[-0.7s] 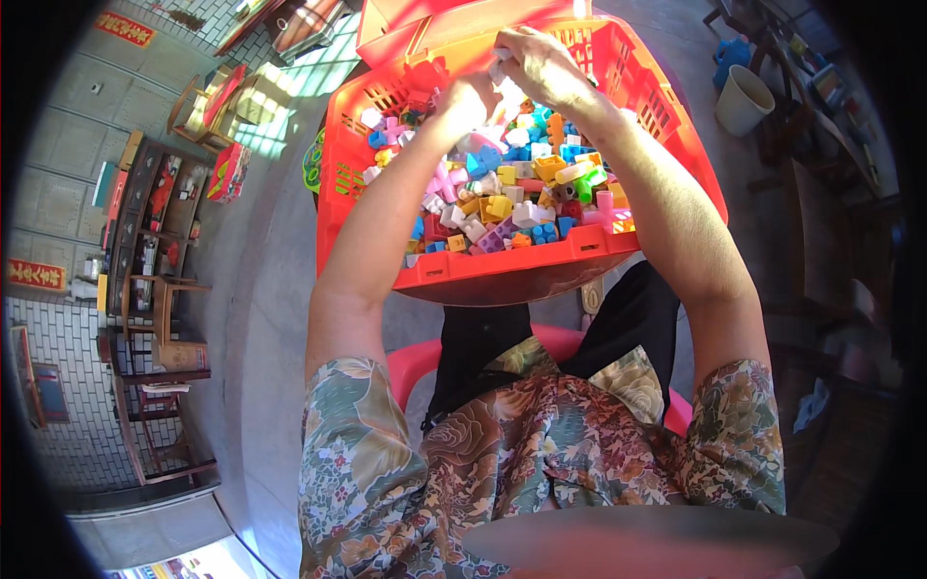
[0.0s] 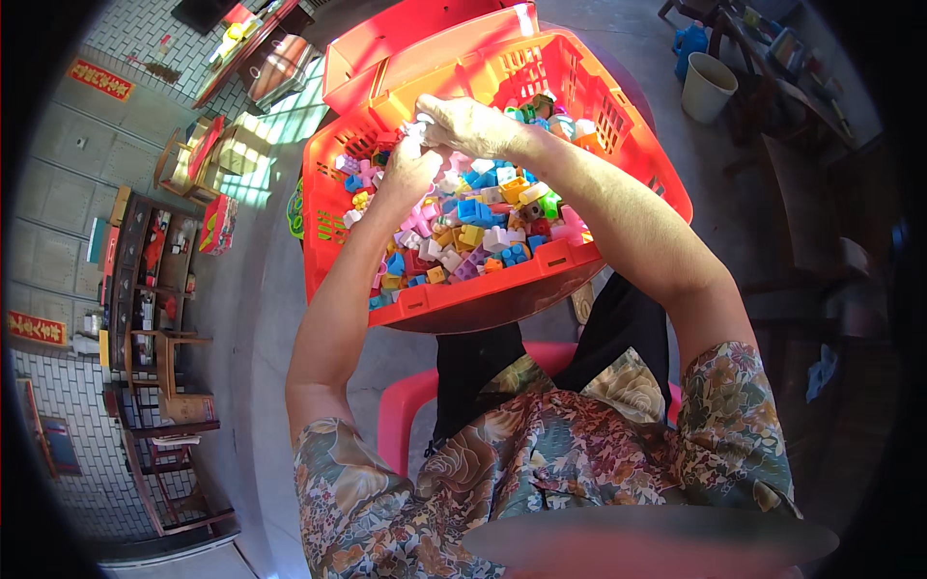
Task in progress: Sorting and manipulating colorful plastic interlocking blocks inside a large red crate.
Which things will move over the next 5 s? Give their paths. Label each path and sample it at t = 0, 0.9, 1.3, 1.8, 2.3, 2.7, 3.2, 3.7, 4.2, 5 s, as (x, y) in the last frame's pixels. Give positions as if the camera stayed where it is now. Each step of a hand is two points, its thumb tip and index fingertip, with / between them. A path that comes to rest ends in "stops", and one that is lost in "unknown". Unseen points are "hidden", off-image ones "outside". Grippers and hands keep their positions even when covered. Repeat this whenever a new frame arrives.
white interlocking block piece: (417, 130) (461, 107) hidden hidden hidden (474, 108) (465, 100) (457, 93) (440, 107) (472, 61)
pale pink cross-shaped block: hidden hidden hidden hidden hidden hidden (451, 151) (416, 139) (422, 149) (454, 131)
left hand: (446, 154)/(447, 141) (437, 127)/(433, 112) (471, 137)/(461, 126) (475, 160)/(476, 137) (472, 157)/(466, 126) (449, 126)/(450, 108) (448, 128)/(464, 156) (422, 141)/(423, 143) (425, 154)/(427, 150) (449, 152)/(457, 143)
right hand: (427, 134)/(430, 127) (463, 122)/(463, 121) (468, 131)/(477, 133) (453, 141)/(463, 145) (462, 124)/(469, 131) (473, 109)/(476, 115) (478, 125)/(466, 104) (447, 119)/(442, 89) (432, 134)/(431, 122) (466, 79)/(475, 86)

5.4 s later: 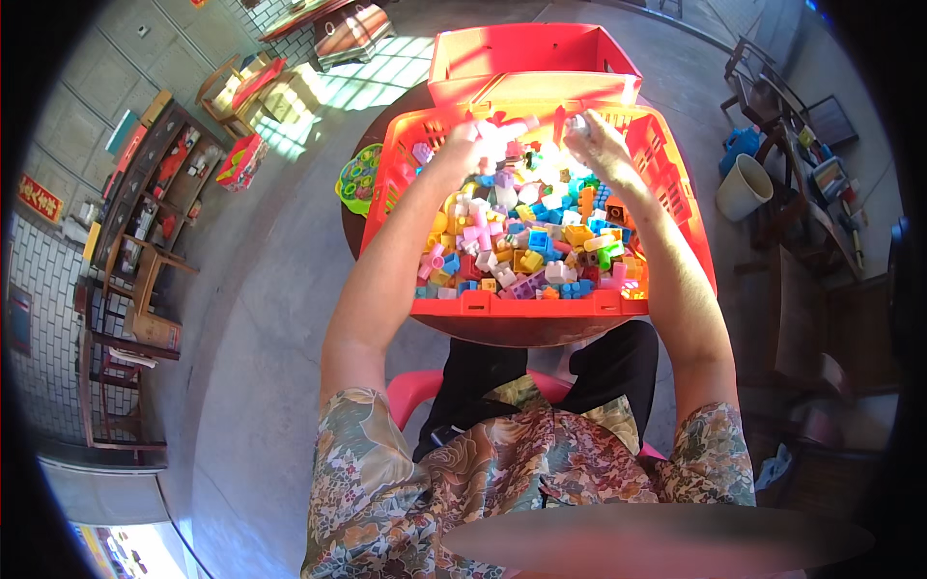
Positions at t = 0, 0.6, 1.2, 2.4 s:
left hand: (496, 140)/(498, 139) (468, 203)/(468, 170) (475, 300)/(460, 268) (470, 305)/(459, 268)
right hand: (564, 135)/(571, 129) (554, 135)/(560, 141) (665, 259)/(666, 258) (655, 245)/(660, 221)

